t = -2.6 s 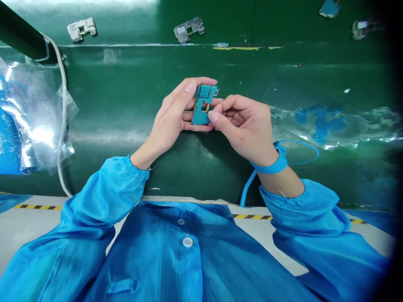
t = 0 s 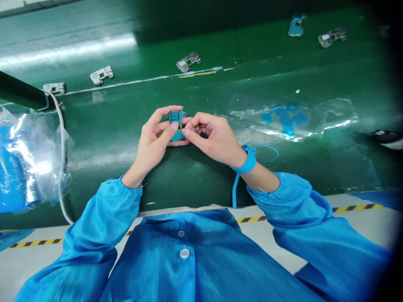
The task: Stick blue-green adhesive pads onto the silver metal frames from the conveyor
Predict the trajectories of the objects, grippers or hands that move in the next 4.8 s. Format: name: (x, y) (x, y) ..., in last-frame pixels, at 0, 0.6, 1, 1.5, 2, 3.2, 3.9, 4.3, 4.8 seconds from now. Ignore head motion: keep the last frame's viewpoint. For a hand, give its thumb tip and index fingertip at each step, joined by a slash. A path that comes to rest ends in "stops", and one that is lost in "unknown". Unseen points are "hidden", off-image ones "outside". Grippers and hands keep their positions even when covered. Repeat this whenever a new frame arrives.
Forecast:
metal frame covered with blue-green pad: (177, 125) (171, 125) (170, 125) (172, 121) (172, 121) (182, 56) hidden hidden (210, 49)
bare silver metal frame: (102, 75) (102, 75) (102, 75) (102, 75) (102, 75) (102, 75) (134, 71) (124, 95) (166, 147)
left hand: (182, 123)/(181, 110) (175, 119)/(172, 109) (175, 118)/(170, 110) (185, 135)/(172, 105) (174, 123)/(171, 104) (148, 105)/(145, 91) (160, 119)/(166, 107) (158, 115)/(166, 108) (37, 149)/(6, 131)
right hand: (179, 135)/(189, 136) (183, 125)/(190, 131) (183, 127)/(187, 127) (188, 122)/(191, 118) (190, 121)/(191, 117) (164, 60)/(178, 85) (144, 79)/(145, 67) (143, 91)/(152, 88) (174, 139)/(177, 134)

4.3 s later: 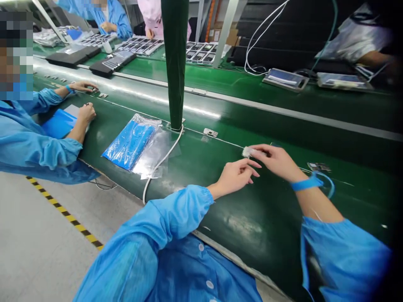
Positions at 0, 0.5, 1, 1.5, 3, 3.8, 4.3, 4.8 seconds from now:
bare silver metal frame: (251, 153) (255, 194) (254, 195) (258, 193) (264, 194) (261, 193) (263, 197) (263, 197)
clear plastic pack of pad sheets: hidden hidden hidden outside outside outside outside (124, 36)
left hand: (250, 171)/(259, 170) (169, 143)/(164, 128) (131, 143)/(123, 137) (161, 152)/(162, 142) outside outside outside (116, 24)/(120, 39)
right hand: (247, 152)/(248, 152) (252, 192)/(248, 190) (252, 193)/(246, 189) (255, 191)/(245, 188) (261, 191)/(249, 189) (258, 191)/(249, 189) (264, 180)/(258, 168) (250, 190)/(246, 183)

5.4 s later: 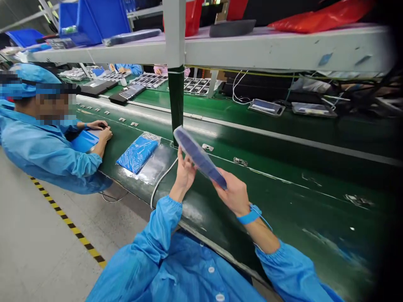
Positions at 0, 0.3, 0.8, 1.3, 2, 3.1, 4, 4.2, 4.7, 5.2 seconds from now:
clear plastic pack of pad sheets: (199, 157) (187, 172) (185, 172) (185, 177) (187, 178) (189, 176) (200, 176) (199, 175) (182, 180) (113, 193)
large sheet of blue-green adhesive pads: hidden hidden hidden hidden hidden hidden hidden hidden (202, 174) (204, 186)
left hand: (193, 161)/(192, 149) (176, 161)/(186, 156) (187, 161)/(181, 162) (191, 164)/(185, 165) (194, 166)/(185, 167) (196, 168)/(182, 163) (209, 175)/(194, 165) (212, 180)/(190, 164) (186, 177)/(178, 173) (105, 185)/(112, 183)
right hand: (211, 179)/(210, 170) (204, 195)/(204, 175) (205, 191)/(203, 181) (206, 187)/(207, 187) (208, 190)/(209, 190) (208, 188)/(206, 189) (217, 182)/(223, 189) (219, 182)/(224, 189) (225, 182)/(225, 185) (224, 183)/(220, 188)

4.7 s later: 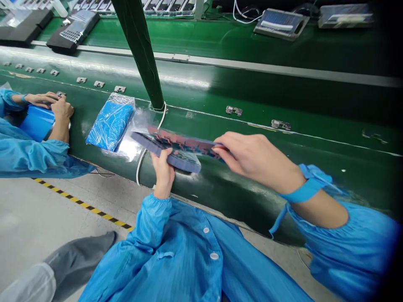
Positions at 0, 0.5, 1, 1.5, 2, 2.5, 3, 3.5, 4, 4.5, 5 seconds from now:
clear plastic pack of pad sheets: (167, 152) (86, 184) (108, 173) (130, 160) hidden hidden hidden hidden hidden hidden hidden
large sheet of blue-green adhesive pads: (187, 143) (194, 152) (194, 149) (194, 149) (194, 149) (194, 149) (190, 153) (194, 157) (193, 160) (192, 164) (190, 152)
left hand: (170, 149)/(161, 144) (68, 179)/(80, 173) (106, 176)/(115, 149) (123, 158)/(125, 152) unknown
right hand: (216, 148)/(216, 150) (216, 146)/(212, 151) (184, 171)/(179, 154) (134, 165)/(138, 160) (202, 161)/(204, 137) (229, 158)/(231, 144) (212, 162)/(200, 131) (217, 158)/(198, 141) (215, 159)/(200, 146) (215, 159)/(199, 147) (218, 143)/(214, 124)

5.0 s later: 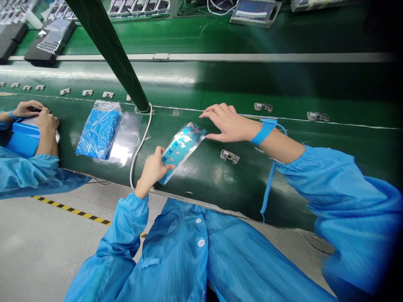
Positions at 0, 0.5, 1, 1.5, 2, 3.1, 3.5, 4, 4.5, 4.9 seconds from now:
large sheet of blue-green adhesive pads: (181, 150) (175, 145) (175, 145) (179, 153) (182, 151) (174, 148) (171, 147) (170, 148) (175, 144) (170, 139)
left hand: (171, 167)/(165, 154) (163, 159)/(159, 143) (165, 161)/(165, 138) (159, 160)/(154, 148) (178, 171)/(179, 171) (171, 144)/(163, 141) (147, 143)/(147, 141) (158, 156)/(148, 148) (179, 171)/(155, 151) (176, 163)/(153, 147)
right hand: (206, 138)/(200, 119) (200, 133)/(196, 124) (186, 141)/(178, 129) (191, 157)/(186, 142) (193, 155)/(196, 146) (180, 161)/(179, 154) (185, 162)/(186, 156) (177, 129)/(175, 128) (175, 157)/(172, 141) (163, 154)/(162, 138)

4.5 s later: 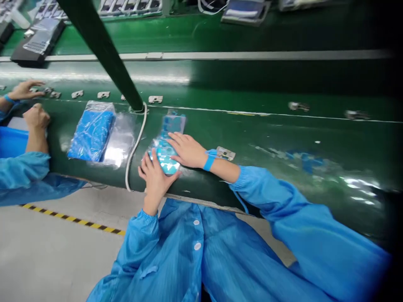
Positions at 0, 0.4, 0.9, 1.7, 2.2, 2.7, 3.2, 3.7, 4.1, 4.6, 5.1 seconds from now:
bare silver metal frame: (225, 154) (225, 154) (225, 154) (225, 154) (230, 153) (226, 145) (220, 135) (227, 142) stops
single blue-green adhesive pad: hidden hidden hidden hidden hidden hidden hidden hidden hidden (221, 168) (239, 166)
left hand: (174, 171)/(148, 152) (171, 163)/(147, 148) (172, 171)/(151, 152) (158, 168)/(152, 154) (197, 164)/(197, 146) (175, 153)/(167, 133) (232, 135)/(225, 129) (227, 132)/(233, 134) (229, 144)/(225, 137) stops
right hand: (169, 157)/(165, 141) (157, 154)/(155, 138) (168, 155)/(163, 150) (185, 175)/(180, 162) (227, 157)/(232, 153) unknown

